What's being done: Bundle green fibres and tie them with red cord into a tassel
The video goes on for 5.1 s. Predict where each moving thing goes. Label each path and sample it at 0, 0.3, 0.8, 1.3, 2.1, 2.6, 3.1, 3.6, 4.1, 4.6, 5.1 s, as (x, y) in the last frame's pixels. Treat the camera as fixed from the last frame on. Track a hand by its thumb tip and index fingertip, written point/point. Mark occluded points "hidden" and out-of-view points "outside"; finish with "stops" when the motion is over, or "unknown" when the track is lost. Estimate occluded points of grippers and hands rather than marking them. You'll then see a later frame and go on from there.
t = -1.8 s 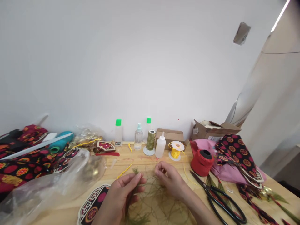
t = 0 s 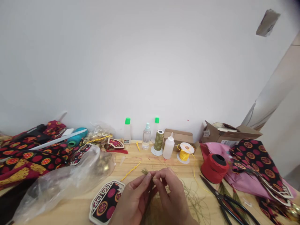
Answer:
green fibre bundle: (149, 199) (150, 198) (149, 197) (148, 200) (151, 196) (155, 194) (149, 188) (144, 181) (120, 183) (129, 194) (131, 200)
tangle of loose green fibres: (190, 202) (190, 202) (190, 202) (190, 202) (190, 202) (190, 202) (190, 202) (190, 202) (190, 202) (190, 202) (177, 206)
left hand: (153, 176)/(157, 171) (153, 175)/(156, 170) (154, 174)/(158, 171) (154, 176)/(160, 175) (159, 181)/(161, 195) (162, 185)/(164, 198) (150, 174)/(151, 175) (141, 167)/(144, 170) (116, 162)/(118, 154) (128, 166)/(131, 161) (133, 170)/(136, 164)
right hand: (157, 179)/(154, 186) (157, 180)/(154, 187) (158, 173)/(157, 181) (157, 178)/(154, 181) (158, 175)/(156, 182) (158, 173)/(157, 181) (152, 177)/(151, 195) (147, 190)/(148, 209) (163, 182)/(161, 186) (164, 186)/(163, 187) (191, 195)/(186, 190)

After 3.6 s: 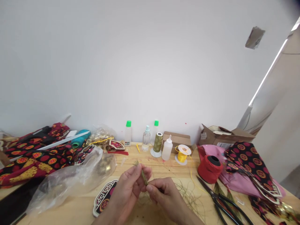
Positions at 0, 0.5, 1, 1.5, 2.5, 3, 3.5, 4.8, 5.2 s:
green fibre bundle: (144, 179) (122, 181) (130, 192) (132, 196) (142, 196) (151, 196) (151, 196) (151, 193) (153, 195)
tangle of loose green fibres: (185, 199) (185, 199) (185, 199) (174, 201) (166, 204) stops
left hand: (142, 166)/(144, 169) (118, 162)/(120, 154) (130, 166)/(132, 161) (134, 169)/(137, 164) (149, 173)/(149, 172) (154, 175)/(157, 175) (154, 176)/(158, 180) (150, 172)/(154, 173) (152, 174)/(161, 176)
right hand: (147, 187)/(148, 205) (162, 181)/(160, 185) (163, 185)/(161, 186) (188, 194)/(183, 189) (161, 174)/(163, 180) (154, 173)/(154, 179) (154, 171)/(154, 178) (152, 176)/(157, 192) (154, 177)/(160, 192)

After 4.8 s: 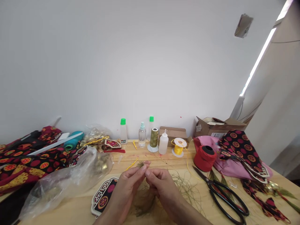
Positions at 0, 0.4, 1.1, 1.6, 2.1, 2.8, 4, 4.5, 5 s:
green fibre bundle: (147, 186) (149, 188) (119, 173) (131, 183) (132, 183) (145, 184) (146, 185) (152, 191) (152, 193)
left hand: (145, 167)/(150, 167) (147, 169)/(156, 169) (113, 158)/(111, 151) (129, 164)/(129, 159) (131, 165)/(131, 160) (146, 170)/(148, 170) (149, 171)/(153, 175) (159, 182)/(161, 194) (161, 185)/(161, 195)
right hand: (147, 170)/(153, 184) (149, 170)/(156, 184) (165, 176)/(162, 179) outside (163, 214)/(163, 215) (156, 165)/(158, 169) (156, 175)/(156, 175) (154, 178)/(155, 181) (156, 179)/(153, 178)

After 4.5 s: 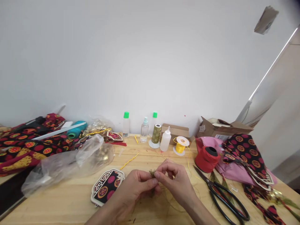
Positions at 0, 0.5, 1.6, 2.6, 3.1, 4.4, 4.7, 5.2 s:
left hand: (161, 178)/(162, 190) (162, 181)/(161, 191) (162, 182)/(161, 196) (160, 175)/(160, 186) (157, 173)/(162, 181) (154, 168)/(158, 180) (154, 168)/(156, 183) (156, 170)/(159, 186)
right hand: (156, 173)/(156, 177) (157, 175)/(154, 174) (161, 169)/(158, 165) (158, 168)/(157, 172) (157, 168)/(155, 173) (151, 173)/(152, 190) stops

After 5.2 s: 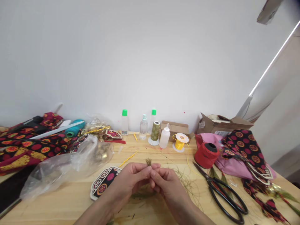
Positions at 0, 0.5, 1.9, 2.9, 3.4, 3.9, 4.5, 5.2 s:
green fibre bundle: (150, 179) (148, 179) (122, 184) (137, 183) (146, 190) (144, 182) (149, 186) (124, 177)
left hand: (154, 167)/(157, 183) (151, 167)/(156, 174) (128, 157)/(129, 156) (144, 162)/(145, 161) (152, 179)/(153, 186) (148, 163)/(151, 165) (154, 170)/(156, 177) (125, 157)/(124, 158)
right hand: (151, 170)/(153, 188) (151, 171)/(152, 189) (154, 169)/(153, 173) (155, 177)/(160, 169) (154, 167)/(152, 171) (157, 167)/(158, 174) (153, 163)/(152, 167) (147, 171)/(145, 170)

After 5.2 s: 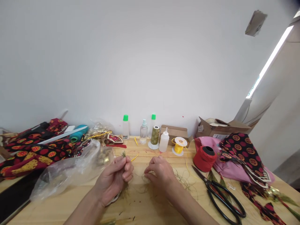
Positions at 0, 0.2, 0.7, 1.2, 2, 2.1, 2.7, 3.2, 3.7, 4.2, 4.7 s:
green fibre bundle: (125, 178) (125, 178) (134, 172) (145, 173) (140, 172) (136, 171) (133, 170) (136, 174) (135, 181) (146, 175) (146, 176)
tangle of loose green fibres: (172, 186) (172, 186) (172, 186) (172, 186) (172, 186) (172, 186) (172, 186) (172, 186) (161, 192) (160, 198) (160, 198)
left hand: (126, 160)/(125, 161) (126, 158)/(126, 159) (137, 157)/(139, 156) (150, 163)/(154, 163) (142, 159)/(145, 160) (137, 155)/(139, 155) (134, 154)/(134, 152) (139, 158)/(141, 157) (137, 161)/(138, 160) (147, 164)/(150, 169) (136, 162)/(136, 163)
right hand: (146, 174)/(145, 174) (139, 175)/(139, 173) (152, 161)/(151, 166) (151, 163)/(149, 168) (157, 157)/(155, 162) (160, 159)/(159, 165) (166, 160)/(167, 166) (203, 203)/(202, 205) (162, 176)/(164, 179) (147, 175)/(143, 189) (159, 178)/(159, 189)

